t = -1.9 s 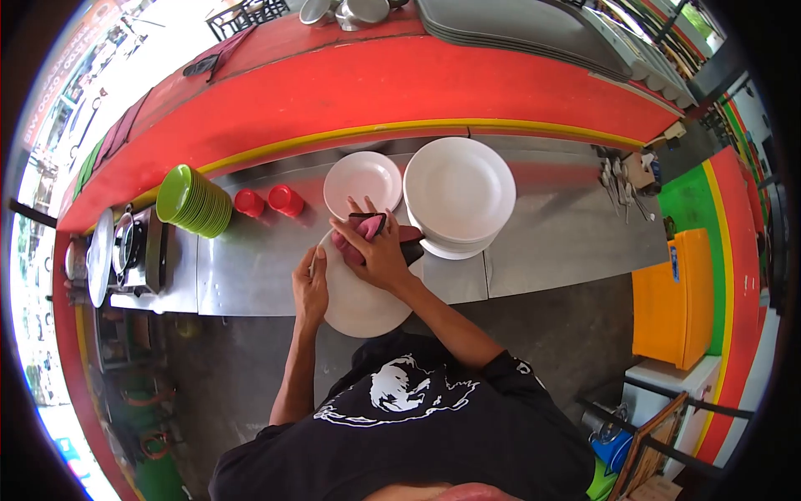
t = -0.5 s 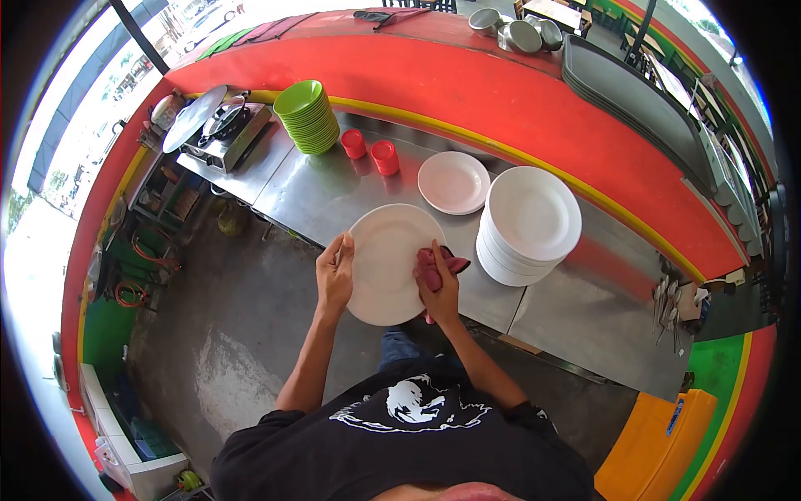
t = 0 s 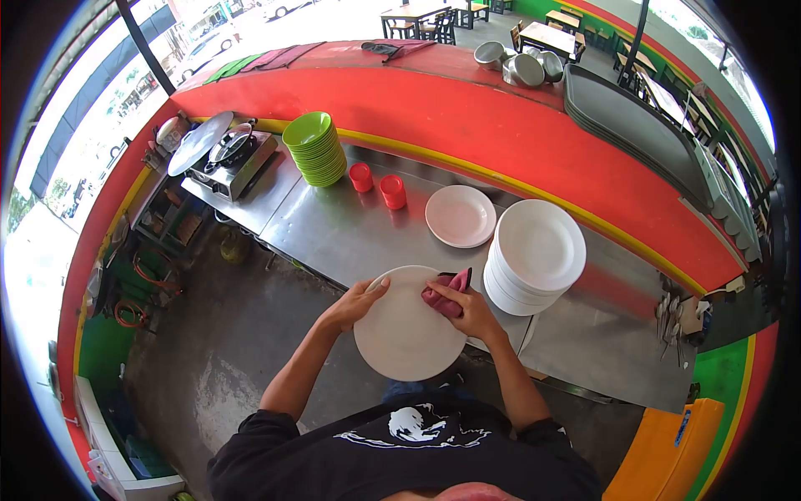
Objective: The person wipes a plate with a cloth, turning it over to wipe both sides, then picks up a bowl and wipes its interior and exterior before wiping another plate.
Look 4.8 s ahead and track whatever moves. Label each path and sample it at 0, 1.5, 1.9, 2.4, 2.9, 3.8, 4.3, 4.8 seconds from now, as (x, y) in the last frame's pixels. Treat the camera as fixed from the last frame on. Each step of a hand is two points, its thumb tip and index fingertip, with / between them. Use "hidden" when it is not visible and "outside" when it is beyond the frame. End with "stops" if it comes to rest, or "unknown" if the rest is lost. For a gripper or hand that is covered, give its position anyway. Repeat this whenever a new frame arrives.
pink and black cloth: (446, 293) (464, 289) (460, 301) (447, 325) (447, 313) (493, 290) (528, 292) (556, 295)
white plate: (409, 323) (432, 337) (425, 314) (454, 296) (455, 316) (432, 266) (488, 246) (523, 247)
left hand: (391, 279)/(396, 287) (400, 311)/(407, 308) (384, 293)/(396, 293) (408, 290)/(426, 291) (409, 290)/(427, 292) (391, 216)/(409, 231) (461, 188)/(475, 202) (507, 192)/(515, 206)
right hand: (440, 314)/(429, 282) (448, 310)/(447, 277) (444, 314)/(451, 279) (418, 333)/(423, 298) (414, 331)/(417, 293) (483, 282)/(499, 265) (534, 276)/(546, 280) (564, 278)/(577, 288)

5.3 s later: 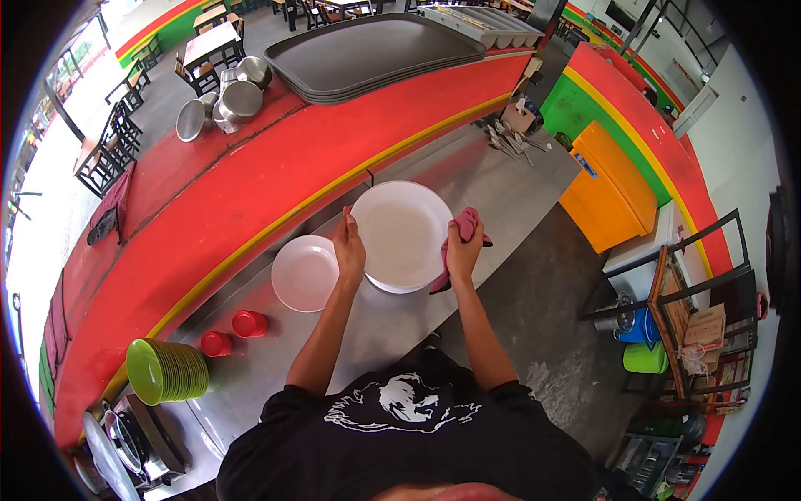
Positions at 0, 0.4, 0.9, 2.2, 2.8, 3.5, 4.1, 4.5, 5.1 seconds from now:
pink and black cloth: (463, 235) (461, 227) (476, 232) (347, 324) (294, 310) (308, 377) (395, 400) (459, 407) (434, 407)
white plate: (308, 273) (308, 273) (308, 273) (302, 293) (297, 357) (333, 398) (414, 400) (430, 396) (409, 415)
left hand: (348, 214)/(346, 208) (352, 214)/(349, 207) (332, 230)/(335, 222) (295, 319)/(267, 315) (257, 380)/(271, 369) (300, 438)/(309, 420) (406, 451)/(398, 433) (423, 446)/(420, 426) (404, 465)/(398, 444)
right hand: (452, 222)/(469, 213) (448, 219)/(470, 208) (464, 222)/(485, 213) (335, 301)/(344, 296) (290, 308)/(287, 296) (309, 400)/(277, 387) (401, 422)/(371, 419) (473, 429)/(441, 435) (449, 422)/(421, 426)

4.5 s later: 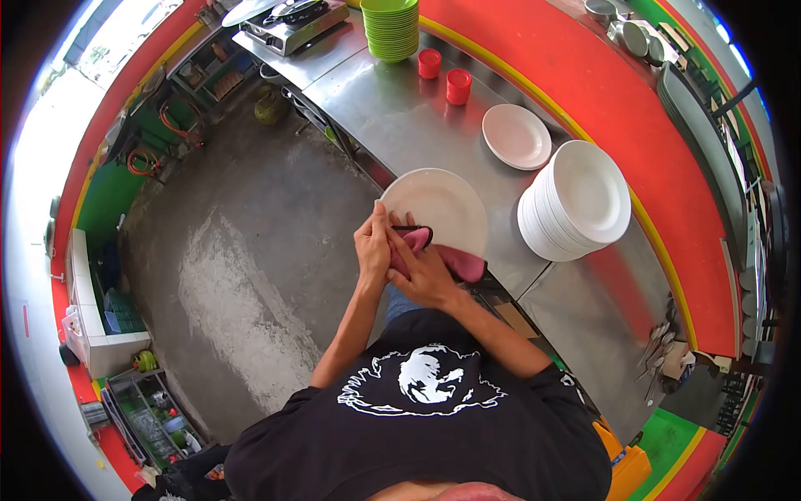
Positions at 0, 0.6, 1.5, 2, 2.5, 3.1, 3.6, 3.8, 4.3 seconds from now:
pink and black cloth: (422, 249) (422, 221) (434, 221) (455, 193) (451, 240) (475, 230) (506, 239) (511, 251) (504, 266)
white plate: (432, 223) (410, 196) (419, 211) (436, 226) (430, 210) (441, 266) (455, 236) (466, 237) (454, 266)
left hand: (375, 205)/(396, 209) (352, 178)/(375, 182) (361, 198)/(384, 201) (394, 198)/(409, 204) (370, 193)/(390, 196) (444, 213)/(439, 216) (400, 209)/(414, 214) (402, 244)/(414, 230) (443, 228)/(443, 230)
right hand: (387, 273)/(388, 225) (399, 245)/(400, 203) (411, 253)/(431, 211) (434, 217)/(446, 180) (439, 258)/(460, 224) (473, 251)/(483, 215) (488, 234)/(509, 230) (494, 251)/(512, 248) (485, 274)/(511, 253)

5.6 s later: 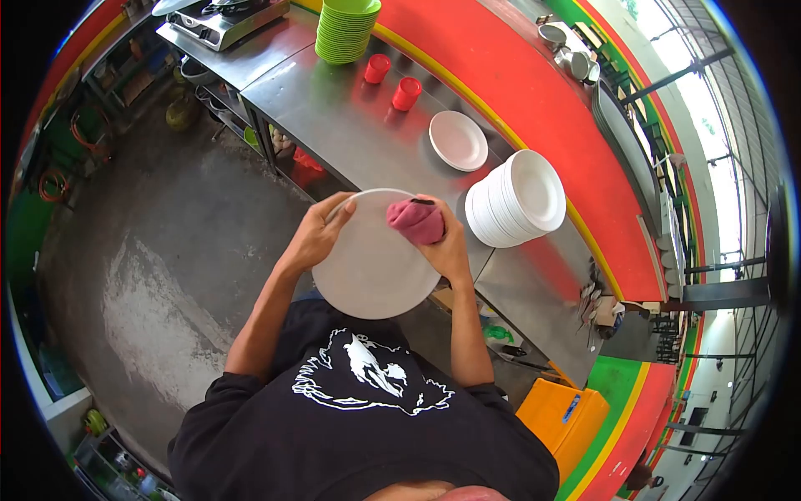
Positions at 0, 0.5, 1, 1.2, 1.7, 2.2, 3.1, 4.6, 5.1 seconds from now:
pink and black cloth: (417, 222) (391, 217) (407, 212) (461, 207) (458, 199) (435, 183) (409, 196) (349, 211) (369, 203)
white plate: (378, 253) (362, 196) (373, 185) (369, 204) (380, 244) (358, 212) (346, 208) (363, 183) (345, 182)
left hand: (354, 201)/(361, 203) (303, 180)/(318, 183) (311, 180)/(324, 185) (309, 175)/(323, 188) (315, 192)/(354, 201) (331, 188)/(331, 206) (290, 169)/(316, 190) (297, 170)/(328, 175) (280, 162)/(312, 175)
right hand: (405, 231)/(420, 200) (374, 235)/(408, 209) (391, 220)/(411, 212) (452, 216)/(463, 206) (471, 207)/(450, 200) (440, 190)/(432, 187) (395, 213)/(401, 194) (332, 236)/(344, 212) (358, 224)/(370, 192)

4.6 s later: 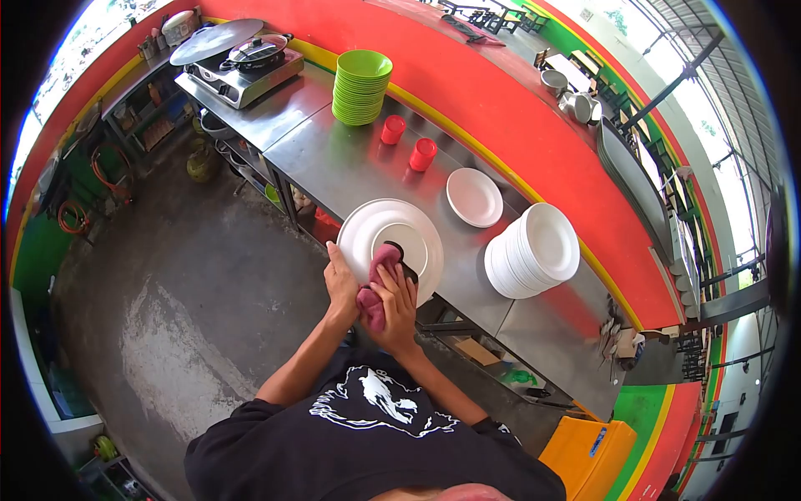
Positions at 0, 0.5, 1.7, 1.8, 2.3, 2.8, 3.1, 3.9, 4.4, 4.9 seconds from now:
pink and black cloth: (379, 283) (399, 276) (399, 279) (390, 283) (399, 235) (474, 271) (482, 284) (593, 259) (584, 265) (580, 267)
white plate: (390, 254) (375, 255) (366, 239) (372, 240) (401, 283) (422, 247) (459, 237) (540, 233) (549, 234) (550, 241)
left hand: (328, 244)/(356, 246) (312, 236)/(342, 247) (298, 243)/(325, 239) (306, 241)/(333, 238) (372, 236)/(385, 256) (397, 193)/(395, 221) (427, 177)/(417, 202) (525, 191)/(529, 185) (532, 207)/(533, 192) (531, 214)/(534, 200)
right hand: (364, 306)/(376, 285) (389, 296)/(399, 267) (381, 282)/(419, 264) (369, 289)/(403, 264) (393, 239)/(403, 225) (488, 258)/(475, 247) (504, 255)/(483, 243) (592, 257)/(591, 254) (583, 259)/(586, 265) (578, 263)/(584, 270)

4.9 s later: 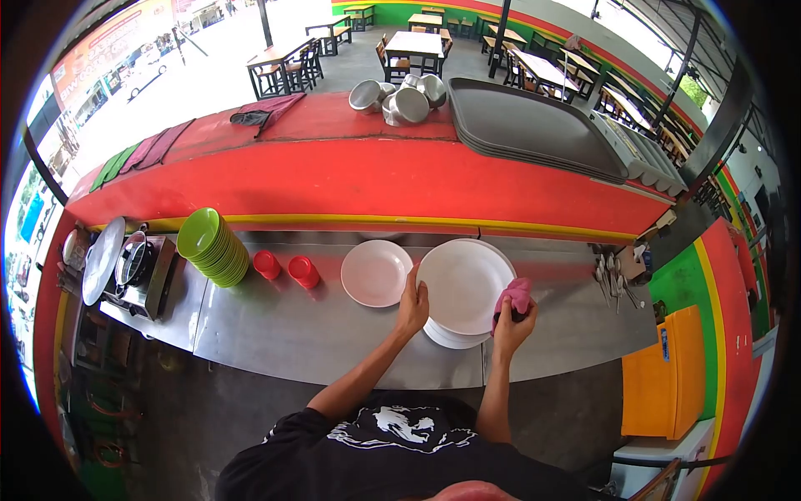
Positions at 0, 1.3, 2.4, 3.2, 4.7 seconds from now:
pink and black cloth: (514, 298) (481, 335) (394, 300) (396, 298) (393, 342)
white plate: (377, 273) (377, 273) (376, 271) (376, 274) (344, 301)
left hand: (423, 283)/(419, 263) (371, 302)/(375, 288) (355, 281)/(340, 271) (350, 285)/(341, 262) (299, 302)/(311, 294)
right hand: (508, 298)/(522, 296) (480, 336)/(486, 326) (383, 292)/(408, 288) (385, 296)/(407, 293) (388, 338)/(388, 334)

